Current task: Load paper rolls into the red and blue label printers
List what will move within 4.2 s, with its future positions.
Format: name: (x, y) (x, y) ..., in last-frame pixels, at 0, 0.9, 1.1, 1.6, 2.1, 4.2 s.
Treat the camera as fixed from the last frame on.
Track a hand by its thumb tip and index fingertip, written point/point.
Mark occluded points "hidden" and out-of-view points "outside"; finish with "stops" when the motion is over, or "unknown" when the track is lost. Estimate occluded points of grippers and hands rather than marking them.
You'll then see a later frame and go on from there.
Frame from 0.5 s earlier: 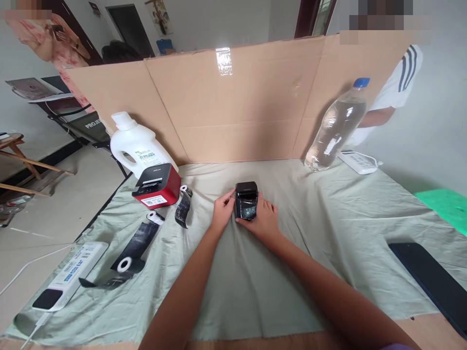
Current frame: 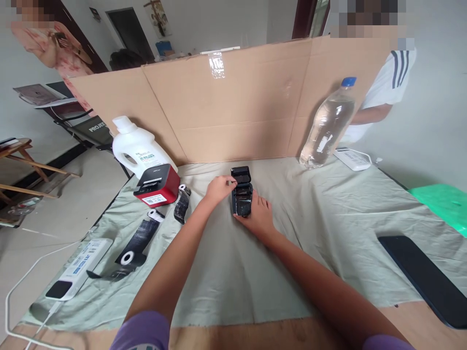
small paper roll with black strip: hidden (181, 234) (163, 234) (168, 231) stops
small paper roll with dark printed strip: (184, 194) (184, 194) (184, 194) (184, 194) (184, 194) (235, 196)
left hand: (237, 185)/(238, 183) (184, 233)/(183, 227) (166, 234)/(164, 229) (156, 228)/(150, 221) (133, 259)/(131, 248) (243, 201)/(229, 187)
right hand: (237, 213)/(253, 191) (242, 213)/(254, 192) (242, 213)/(254, 191) (242, 213)/(255, 191) (241, 213)/(255, 191) (232, 193)/(229, 182)

